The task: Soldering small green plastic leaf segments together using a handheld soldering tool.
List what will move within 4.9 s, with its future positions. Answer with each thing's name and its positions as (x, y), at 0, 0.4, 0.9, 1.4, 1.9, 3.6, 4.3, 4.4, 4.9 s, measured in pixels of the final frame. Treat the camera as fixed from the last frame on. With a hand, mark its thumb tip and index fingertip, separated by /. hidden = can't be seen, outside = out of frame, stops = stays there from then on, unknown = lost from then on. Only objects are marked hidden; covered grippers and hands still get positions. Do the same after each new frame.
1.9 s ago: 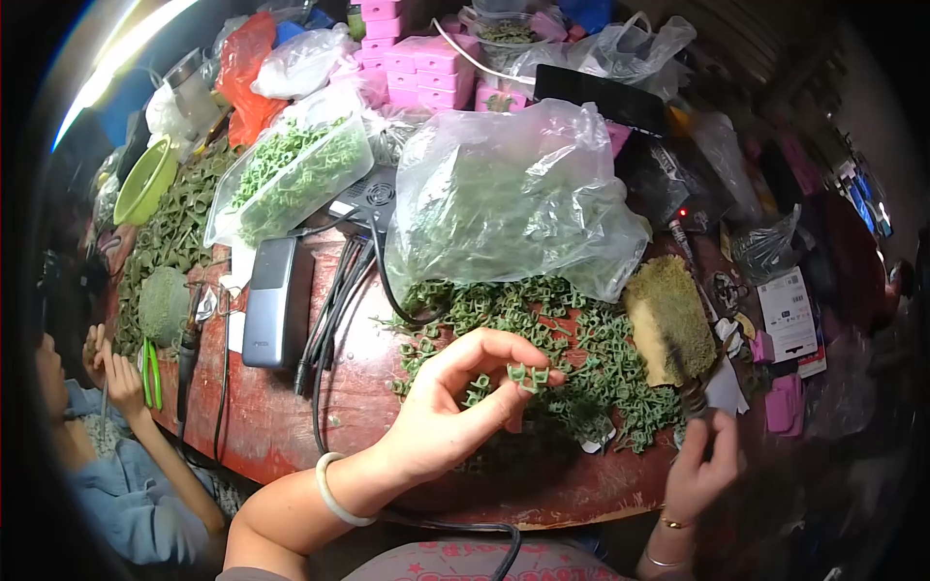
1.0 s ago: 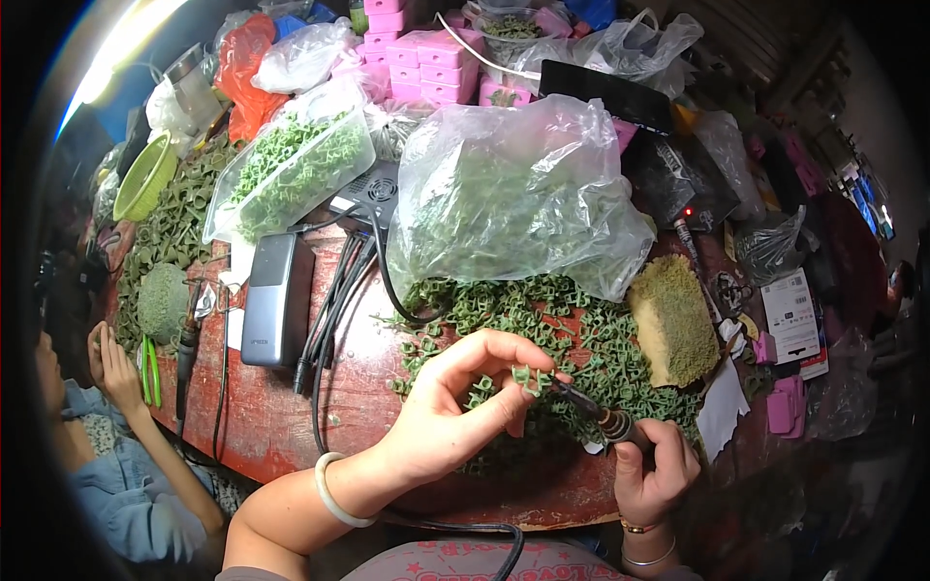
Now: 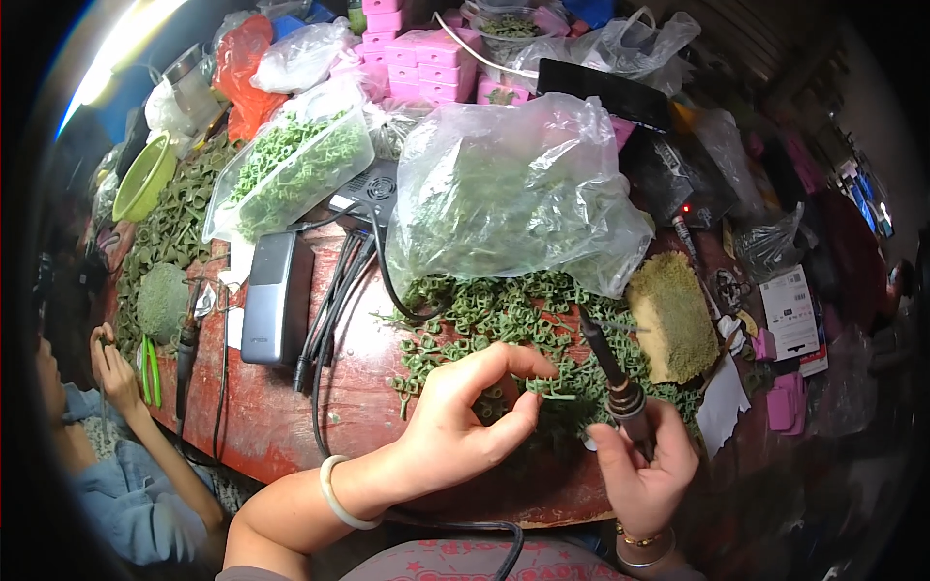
black soldering iron: (625, 399) (614, 392) (622, 380) (630, 406) (627, 420) (720, 383) (630, 424) (623, 424) (617, 420)
bunch of green plastic leaf segments: (526, 394) (539, 402) (547, 399) (520, 388) (514, 376) (511, 382) stops
left hand: (532, 395)/(543, 368) (549, 414)/(556, 382) (552, 411)/(565, 379) (547, 403)/(544, 369) (538, 386)/(534, 355) (543, 388)/(540, 356) (538, 394)/(547, 368) stops
right hand: (589, 430)/(618, 414) (590, 417)/(604, 407) (597, 411)/(606, 400) (622, 425)/(634, 409) (618, 435)/(643, 421) (719, 392)/(732, 398) (618, 440)/(645, 423) (611, 438)/(640, 424) (603, 436)/(636, 423)

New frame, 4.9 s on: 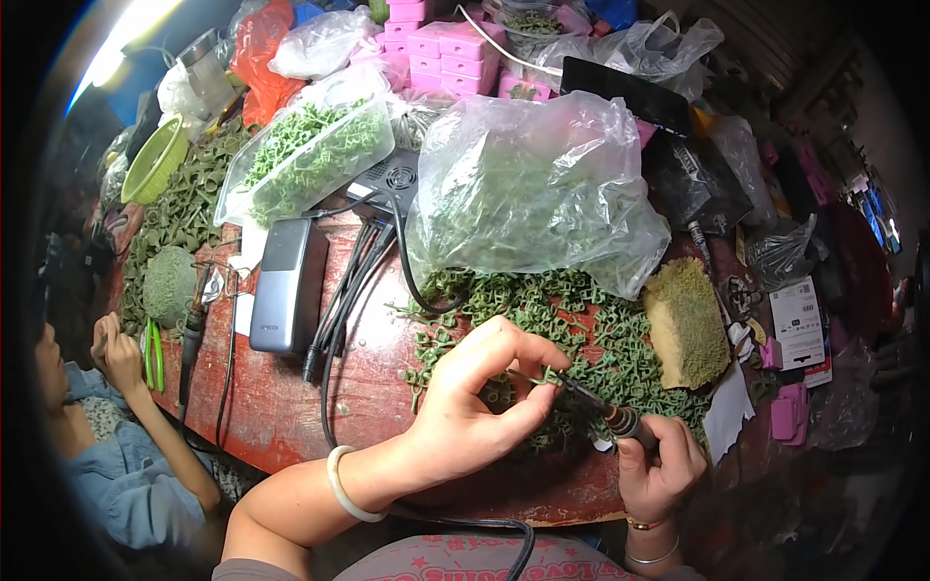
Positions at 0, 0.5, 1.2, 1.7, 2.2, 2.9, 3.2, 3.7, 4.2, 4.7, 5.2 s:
black soldering iron: (623, 421) (666, 407) (636, 396) (716, 366) (631, 298) (648, 385) (722, 382) (657, 418) (651, 429) (633, 419) (629, 418)
bunch of green plastic leaf segments: (527, 382) (539, 390) (559, 408) (540, 384) (516, 390) (546, 392) (531, 380) stops
left hand: (545, 392)/(559, 367) (547, 396)/(562, 372) (553, 415)/(569, 386) (553, 406)/(555, 373) (553, 402)/(550, 406) (571, 420)/(571, 379) (558, 399)/(562, 367) (560, 400)/(560, 372) (548, 397)/(558, 367) (545, 387)/(553, 360) (549, 389)/(554, 362)
right hand: (610, 437)/(642, 425) (629, 422)/(655, 415) (595, 419)/(618, 405) (645, 392)/(666, 385) (623, 342)/(646, 332) (585, 411)/(617, 402) (708, 402)/(726, 396) (637, 428)/(663, 426) (636, 444)/(657, 431) (617, 435)/(647, 430) (613, 434)/(647, 428)

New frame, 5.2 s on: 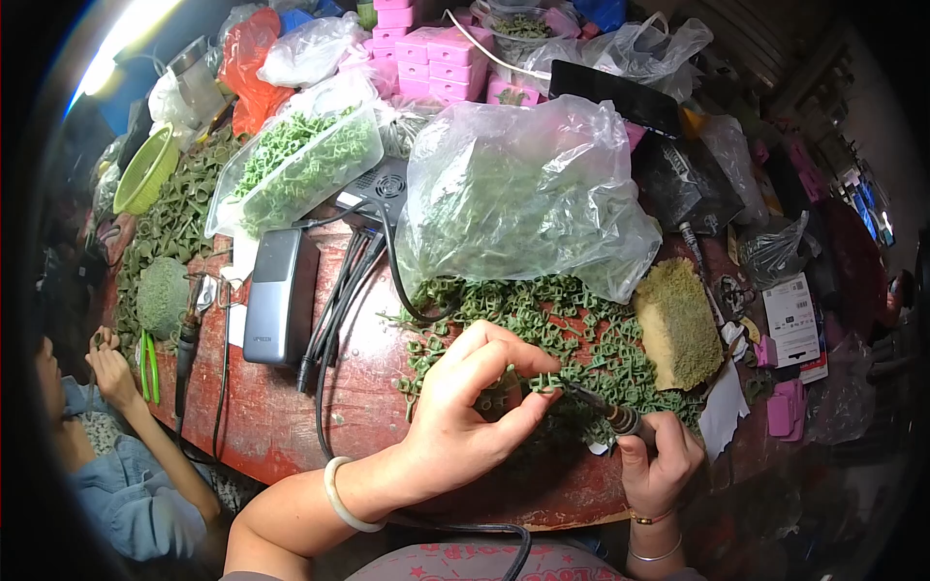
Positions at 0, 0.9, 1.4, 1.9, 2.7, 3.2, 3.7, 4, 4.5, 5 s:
black soldering iron: (623, 420) (629, 402) (598, 430) (638, 430) (632, 426) stops
bunch of green plastic leaf segments: (525, 388) (527, 391) (542, 403) (550, 404) (533, 388) stops
left hand: (542, 394)/(546, 368) (539, 401)/(550, 375) (547, 418)/(563, 391) (549, 398)/(568, 391) (536, 368)/(562, 367) stops
right hand: (608, 437)/(642, 429) (612, 425)/(643, 412) (581, 436)/(594, 406) (573, 440)/(594, 417) (612, 441)/(644, 426) stops

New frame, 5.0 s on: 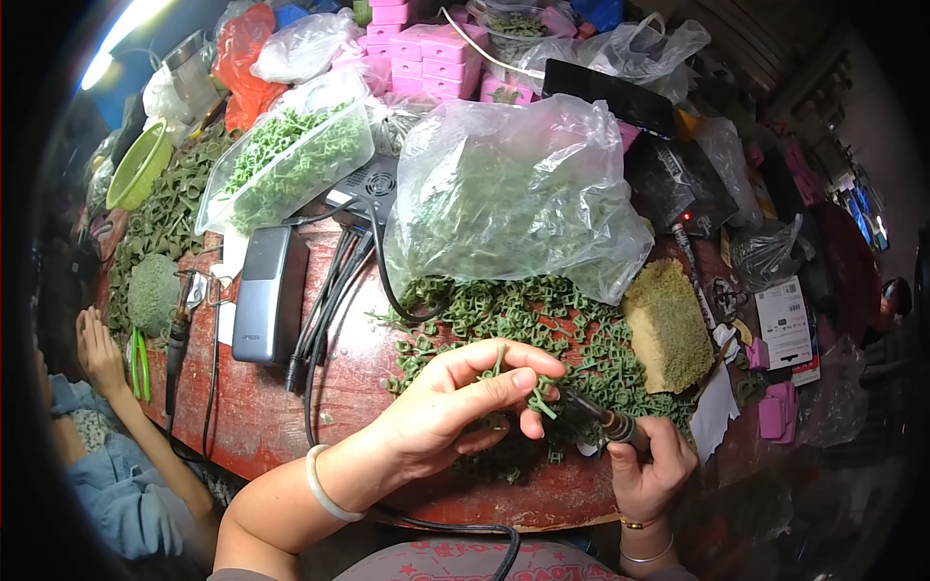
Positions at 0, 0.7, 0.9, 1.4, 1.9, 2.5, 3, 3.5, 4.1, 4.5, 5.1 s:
black soldering iron: (619, 427) (645, 422) (647, 433) (620, 425) (618, 424) (618, 425) (719, 378) (709, 376) (601, 343) (638, 342) (659, 406)
bunch of green plastic leaf segments: (522, 389) (509, 388) (509, 386) (507, 380) (505, 382) (507, 382) (515, 397) (512, 392) (513, 434) (528, 407) (525, 394)
left hand: (528, 373)/(553, 367) (533, 408)/(539, 378) (535, 406)/(538, 374) (529, 402)/(533, 369) (531, 403)/(534, 371) (531, 405)/(534, 375) (548, 417)/(550, 388) (542, 416)/(547, 378) (550, 475)/(557, 457) (556, 434)/(566, 385) (541, 421)/(553, 374)
right hand: (598, 444)/(633, 431) (628, 433)/(656, 431) (618, 449)/(649, 435) (596, 442)/(634, 434) (597, 440)/(634, 435) (592, 441)/(633, 435) (707, 388)/(724, 400) (684, 389)/(701, 398) (583, 380)/(606, 372) (578, 397)/(613, 408) (574, 427)/(605, 414)

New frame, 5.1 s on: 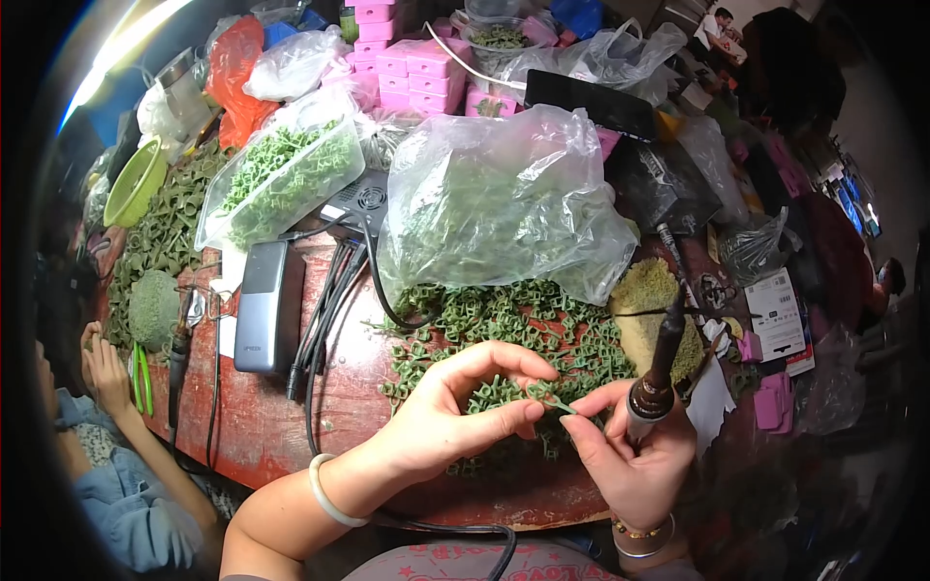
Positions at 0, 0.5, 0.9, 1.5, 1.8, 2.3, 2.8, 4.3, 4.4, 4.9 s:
black soldering iron: (650, 399) (675, 395) (701, 382) (618, 429) (611, 428) (607, 422) (607, 421) (621, 431) (617, 427) (611, 427)
left hand: (536, 419)/(545, 373) (534, 409)/(539, 377) (525, 402)/(540, 374) (526, 405)/(540, 375) (520, 399)/(529, 371) (518, 396)/(522, 369) (518, 395)/(521, 370) (523, 404)/(534, 371) stops
right hand: (568, 423)/(597, 409) (622, 413)/(650, 398) (694, 402)/(706, 407) (598, 446)/(634, 430) (592, 445)/(634, 431) (586, 438)/(628, 431) (587, 436)/(629, 430) (599, 445)/(637, 432) (594, 445)/(634, 434) (592, 443)/(632, 433)

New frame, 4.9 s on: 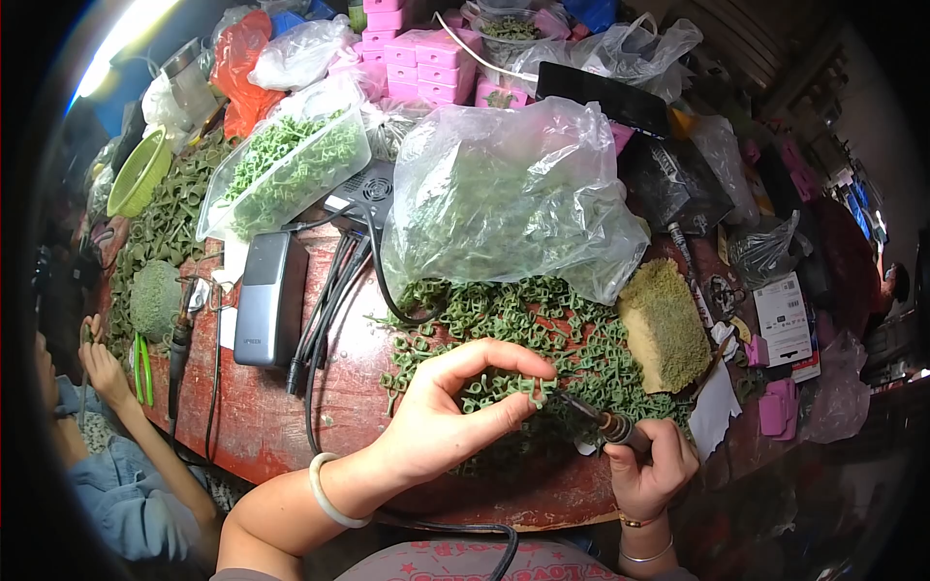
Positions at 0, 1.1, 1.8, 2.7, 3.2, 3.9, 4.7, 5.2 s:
black soldering iron: (615, 428) (640, 426) (653, 393) (697, 395) (641, 428) (660, 423) (670, 419) (666, 407)
bunch of green plastic leaf segments: (511, 388) (518, 399) (522, 405) (518, 396) (516, 396) (369, 297) hidden hidden
left hand: (525, 403)/(541, 373) (533, 414)/(551, 386) (547, 427)/(554, 398) (538, 411)/(545, 380) (540, 415)/(541, 384) (420, 305)/(404, 271) (498, 365)/(507, 339) (479, 355)/(492, 327)
right hand: (595, 445)/(635, 435) (606, 437)/(637, 432) (583, 421)/(597, 414) (687, 410)/(694, 413) (627, 444)/(650, 428) (657, 438)/(662, 431) (662, 435)/(661, 427) (663, 417)/(664, 419)

